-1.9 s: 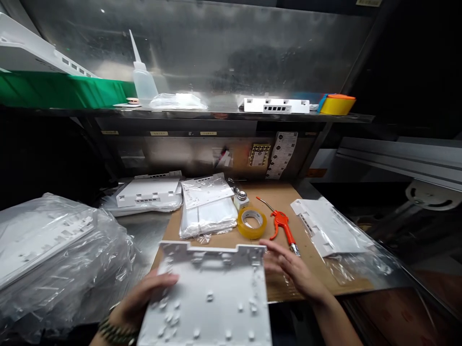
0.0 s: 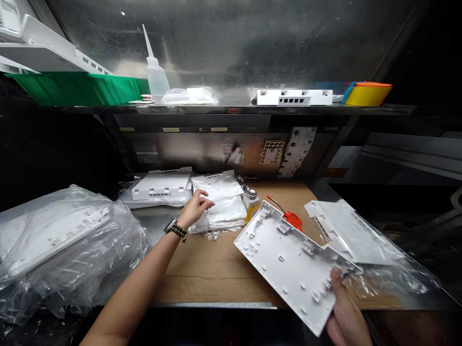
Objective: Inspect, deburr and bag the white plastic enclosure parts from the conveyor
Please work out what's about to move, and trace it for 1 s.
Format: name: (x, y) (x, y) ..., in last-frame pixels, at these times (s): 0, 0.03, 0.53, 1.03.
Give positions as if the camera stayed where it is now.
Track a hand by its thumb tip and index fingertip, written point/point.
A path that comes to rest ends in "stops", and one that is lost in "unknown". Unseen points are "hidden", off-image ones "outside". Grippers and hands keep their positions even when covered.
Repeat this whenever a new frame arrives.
white plastic enclosure cover: (292, 262) (291, 263) (211, 248) (218, 237)
left hand: (214, 200)/(211, 197) (214, 200)/(211, 197) (228, 209)/(227, 211) (214, 198)/(214, 194)
right hand: (326, 268)/(317, 258) (326, 268)/(316, 258) (247, 222)/(236, 226) (248, 218)/(239, 221)

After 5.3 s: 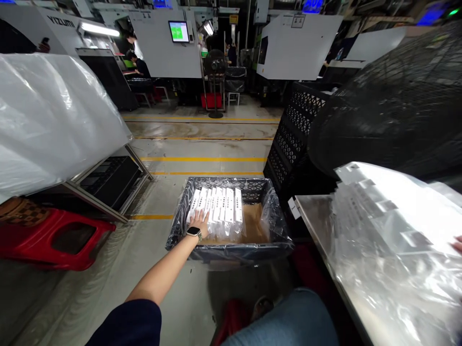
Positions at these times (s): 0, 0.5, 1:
left hand: (210, 230)/(209, 219) (221, 231)/(222, 220) (229, 231)/(231, 218)

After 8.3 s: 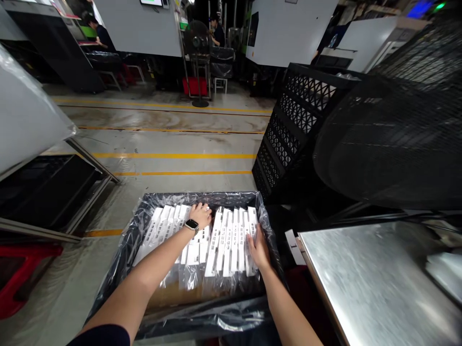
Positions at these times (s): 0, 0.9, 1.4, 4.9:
stack of bagged white enclosure parts: (232, 243) (237, 239) (234, 230) hidden
left hand: (213, 218)/(212, 211) (218, 257)/(230, 234) (231, 257)/(242, 237) unknown
right hand: (250, 234)/(257, 224) (240, 276)/(243, 270) unknown

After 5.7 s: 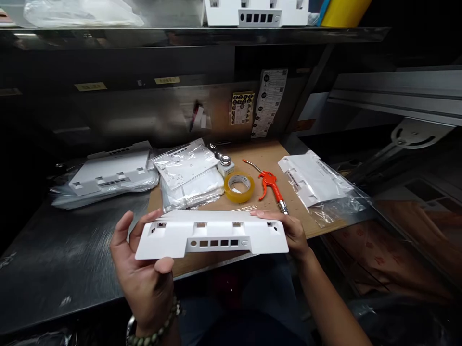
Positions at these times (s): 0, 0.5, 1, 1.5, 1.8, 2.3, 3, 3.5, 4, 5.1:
white plastic enclosure cover: (213, 236) (225, 234) (206, 232) (183, 232) (190, 234) (201, 235) (206, 242) (201, 232) (211, 227) (162, 219)
small white cleaning wipe: hidden hidden hidden hidden (239, 177) (256, 203) (268, 208) (268, 199) (267, 193) (226, 159)
left hand: (175, 260)/(132, 213) (193, 262)/(140, 214) (153, 220)/(180, 204) (68, 274)/(140, 217) (81, 270)/(147, 216) (100, 262)/(163, 212) (95, 274)/(157, 215) (169, 241)/(167, 230) (187, 248)/(192, 235) (138, 241)/(137, 207)
right hand: (267, 227)/(261, 215) (270, 229)/(263, 217) (257, 207)/(246, 201) (233, 189)/(236, 190) (239, 180)/(239, 179) (256, 206)/(251, 200) (268, 212)/(265, 202) (268, 204)/(270, 192) (270, 195)/(264, 194) (229, 159)/(228, 157)

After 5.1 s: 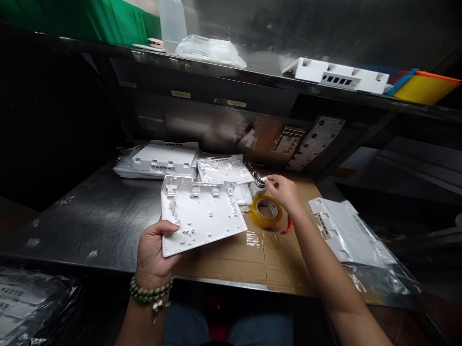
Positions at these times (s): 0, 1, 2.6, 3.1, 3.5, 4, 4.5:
white plastic enclosure cover: (200, 214) (215, 209) (203, 220) (207, 229) (205, 244) (229, 243) (230, 243)
small white cleaning wipe: (263, 180) (260, 179) (267, 230) (270, 228) (280, 194) (287, 199) (240, 213)
left hand: (182, 227)/(181, 195) (195, 210)/(195, 189) (165, 232)/(177, 194) (165, 247)/(179, 197) (161, 262)/(166, 215) (188, 263)/(191, 208) (237, 261)/(222, 209)
right hand: (267, 181)/(265, 179) (265, 179)/(260, 180) (275, 232)/(272, 228) (277, 230)/(272, 226) (288, 198)/(283, 194) (290, 202)/(288, 199) (247, 222)/(243, 215)

